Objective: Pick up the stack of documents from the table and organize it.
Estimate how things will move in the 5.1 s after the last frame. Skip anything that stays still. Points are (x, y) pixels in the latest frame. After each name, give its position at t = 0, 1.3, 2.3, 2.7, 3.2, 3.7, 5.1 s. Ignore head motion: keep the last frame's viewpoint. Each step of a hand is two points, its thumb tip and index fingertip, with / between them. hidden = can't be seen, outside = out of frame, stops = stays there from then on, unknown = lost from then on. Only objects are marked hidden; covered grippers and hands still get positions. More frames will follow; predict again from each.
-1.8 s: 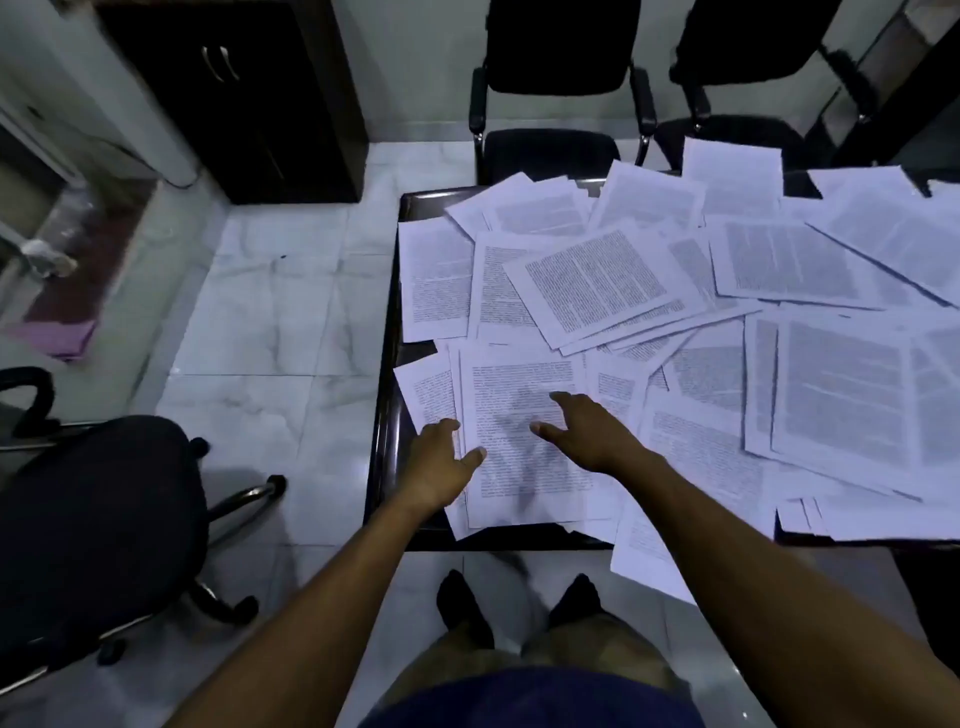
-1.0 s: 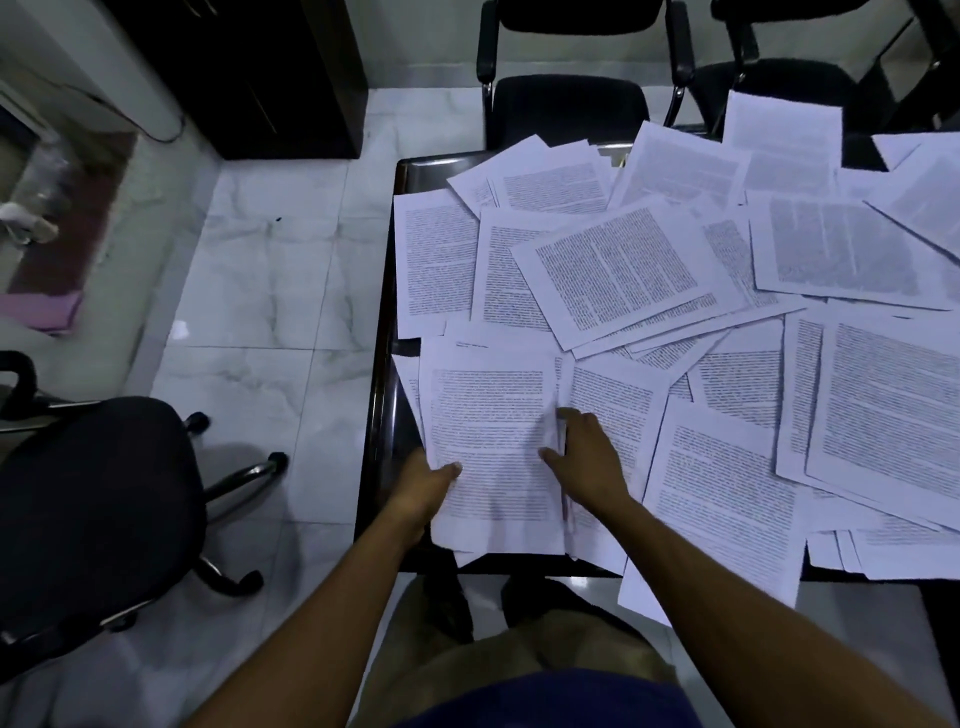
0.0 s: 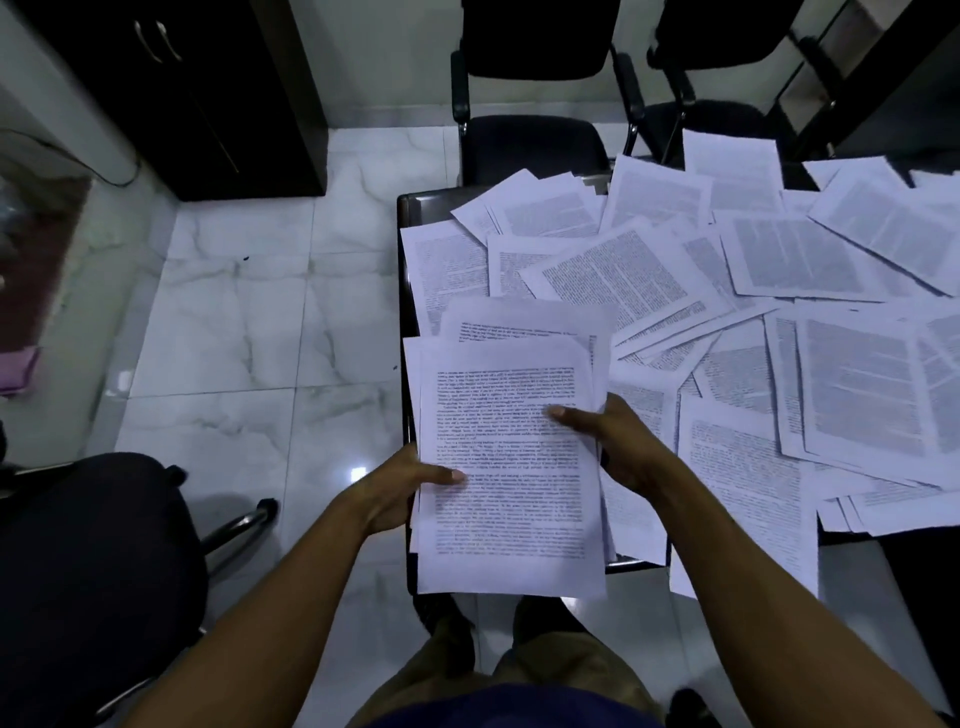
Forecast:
stack of printed papers: (507, 458) (551, 240) (551, 286) (511, 388) (479, 475) (471, 487) (463, 472)
stack of printed papers: (642, 428) (642, 428) (642, 428) (642, 428) (642, 428) (609, 446) (674, 447)
left hand: (465, 479)/(472, 447) (448, 289)/(458, 261) (449, 316)/(458, 303) (463, 357)/(465, 345) (437, 449)/(436, 437) (428, 472)/(416, 469) (639, 440)/(635, 417)
right hand: (550, 412)/(544, 394) (699, 143)/(684, 148) (611, 291)/(613, 275) (556, 351)/(554, 344) (579, 445)/(574, 462) (602, 478)/(611, 437) (661, 442)/(671, 407)

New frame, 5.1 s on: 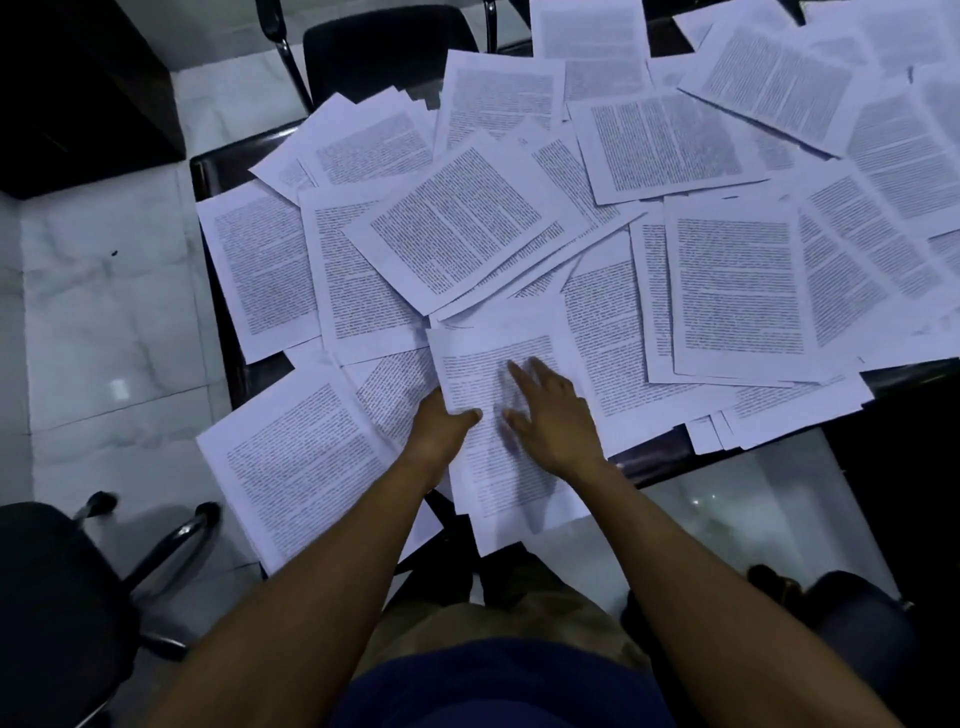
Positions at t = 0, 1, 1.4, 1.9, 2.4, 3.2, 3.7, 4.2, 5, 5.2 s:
stack of printed papers: (510, 413) (39, 478) (331, 183) (460, 139) (470, 69) (466, 23) (420, 98) outside outside outside
left hand: (483, 407)/(478, 382) (361, 395)/(360, 376) (374, 293)/(373, 285) (472, 317)/(466, 316) (511, 313)/(520, 312) (449, 326)/(458, 323) (451, 317)/(453, 303) (433, 253)/(445, 253) (374, 238)/(389, 227) (380, 253)/(388, 230)
right hand: (508, 404)/(521, 360) (450, 392)/(450, 384) (507, 231)/(510, 229) (500, 169)/(503, 134) (470, 205)/(451, 166) (491, 165)/(489, 168) (499, 246)/(494, 234) (535, 182)/(525, 181) (469, 221)/(465, 222) (460, 213)/(453, 206)

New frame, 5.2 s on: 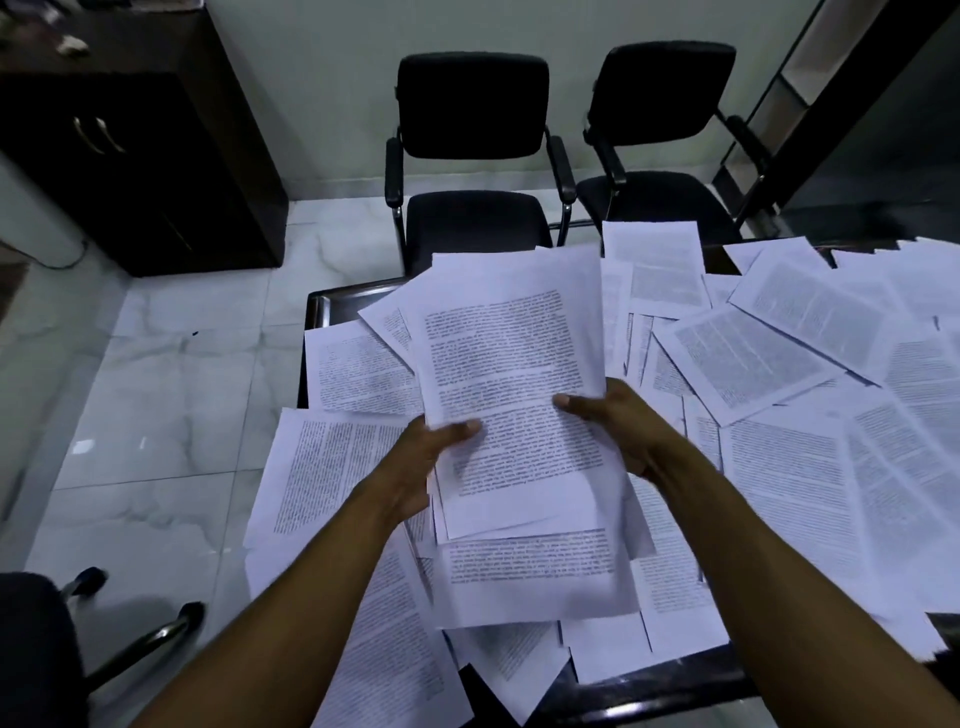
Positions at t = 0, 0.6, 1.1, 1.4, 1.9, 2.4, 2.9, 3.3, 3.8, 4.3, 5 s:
stack of printed papers: (518, 408) (571, 316) (578, 282) (591, 251) (585, 199) (560, 190) (548, 266) (546, 318) (518, 292) (591, 349) (518, 377)
left hand: (478, 426)/(485, 404) (474, 409)/(476, 386) (470, 352)/(483, 340) (478, 329)/(500, 329) (505, 324)/(504, 314) (483, 291)/(475, 262) (439, 314)/(424, 286) (431, 337)/(435, 318) (430, 323)/(436, 308) (433, 300)/(469, 310) (466, 380)/(468, 353)
right hand: (553, 404)/(544, 393) (601, 327)/(608, 309) (601, 310)/(608, 278) (613, 262)/(638, 233) (636, 224)/(643, 205) (611, 249)/(625, 225) (707, 172)/(685, 178) (620, 262)/(614, 264) (661, 230)/(620, 231) (641, 295)/(628, 286) (546, 326)/(545, 321)

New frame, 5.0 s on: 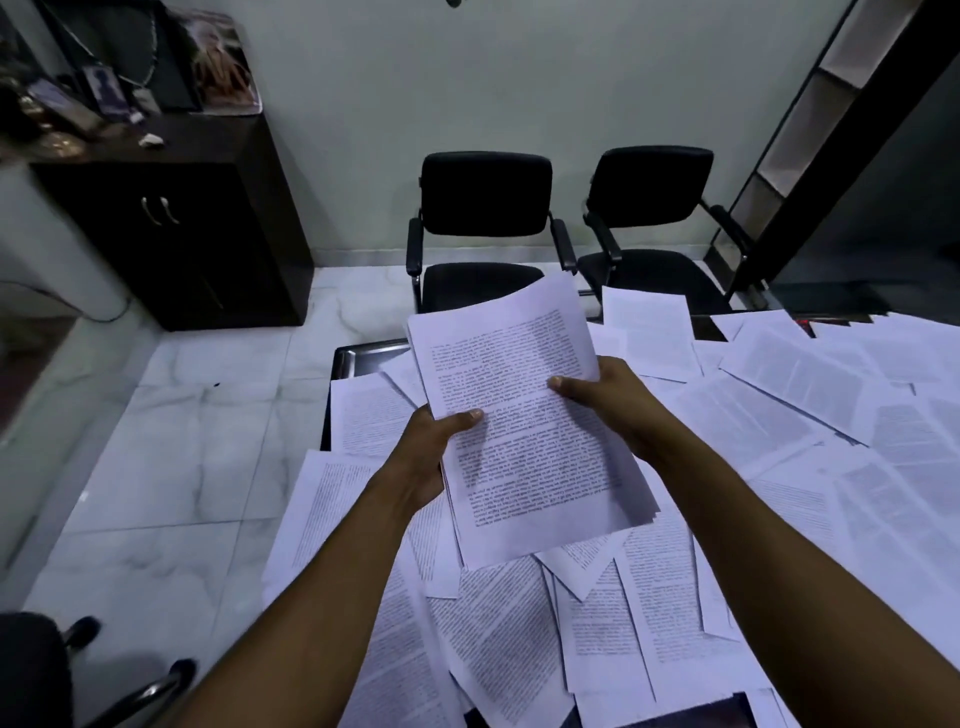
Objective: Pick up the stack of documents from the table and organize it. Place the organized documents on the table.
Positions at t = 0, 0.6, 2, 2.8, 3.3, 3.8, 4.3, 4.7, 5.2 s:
stack of printed papers: (525, 420) (428, 541) (366, 614) stops
bundle of printed sheets: (345, 518) (345, 518) (368, 494) (425, 433) (529, 472) (579, 470) (530, 451) (503, 460) (517, 470)
single printed sheet: (585, 555) (585, 555) (585, 555) (585, 555) (604, 430) (676, 424) (681, 396) (676, 457) (708, 414)
left hand: (480, 421)/(482, 399) (381, 557)/(376, 532) (284, 530)/(283, 529) (397, 460)/(397, 450) (483, 463)/(488, 456) (531, 450)/(531, 454) (485, 466)/(490, 460) (465, 480)/(467, 473) (486, 503)/(486, 486)
right hand: (549, 376)/(548, 372) (460, 525)/(462, 525) (449, 452)/(452, 447) (497, 479)/(501, 472) (631, 463)/(644, 468) (643, 477)/(659, 487) (688, 464)/(693, 462) (694, 509)/(695, 507) (744, 443)/(737, 435)

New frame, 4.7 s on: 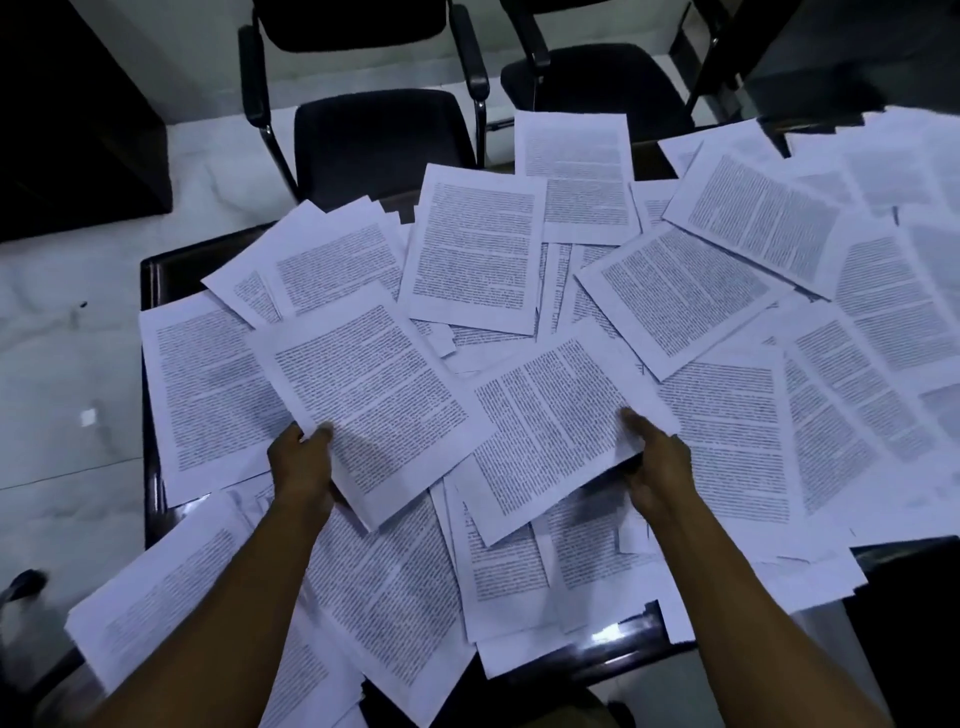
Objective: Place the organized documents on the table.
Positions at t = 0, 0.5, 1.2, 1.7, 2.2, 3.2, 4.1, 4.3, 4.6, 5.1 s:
bundle of printed sheets: (372, 398) (391, 410) (407, 440) (449, 427) (416, 442) (167, 463) (288, 296) (332, 299) (348, 302) (346, 325)
single printed sheet: (552, 428) (614, 352) (458, 408) (453, 426) (419, 440) hidden hidden hidden hidden hidden
left hand: (331, 426)/(333, 417) (363, 450)/(361, 427) (419, 466)/(421, 441) (407, 453)/(418, 440) (381, 455)/(381, 442) (146, 497)/(155, 481) (256, 307)/(262, 292) (279, 305)/(269, 278) (316, 310)/(262, 227) (283, 320)/(287, 304)
right hand: (616, 421)/(619, 414) (676, 345)/(670, 332) (482, 500)/(485, 500) (438, 549)/(432, 558) (481, 477)/(502, 520) (390, 353)/(405, 346) (364, 236)/(394, 228) (361, 239)/(390, 238) (376, 235)/(417, 228) (354, 253)/(383, 252)

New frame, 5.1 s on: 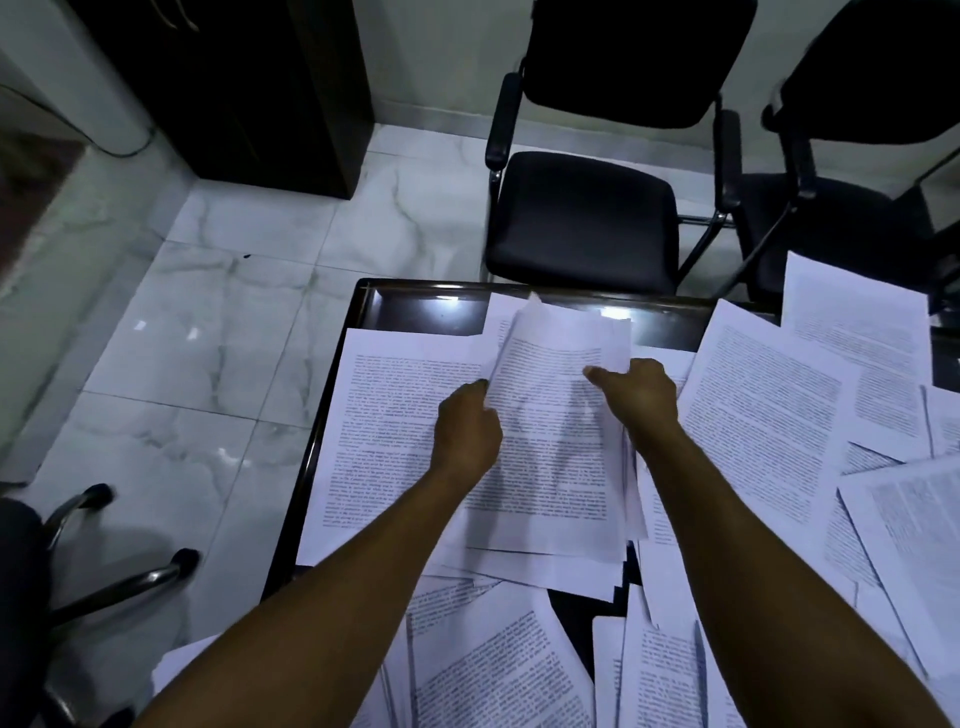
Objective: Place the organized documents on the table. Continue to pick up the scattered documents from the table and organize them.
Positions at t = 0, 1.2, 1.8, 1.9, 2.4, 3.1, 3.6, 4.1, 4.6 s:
bundle of printed sheets: (547, 435) (387, 427) (457, 403) (469, 426) (764, 188) outside (751, 491) outside outside
left hand: (487, 407)/(493, 387) (343, 411)/(335, 393) (387, 386)/(397, 358) (402, 382)/(417, 354) (483, 361)/(500, 324) (589, 268)/(596, 243) (495, 477)/(521, 417) outside outside
right hand: (589, 363)/(610, 366) (449, 401)/(450, 381) (518, 406)/(511, 386) (531, 419)/(520, 392) (854, 247)/(910, 183) unknown

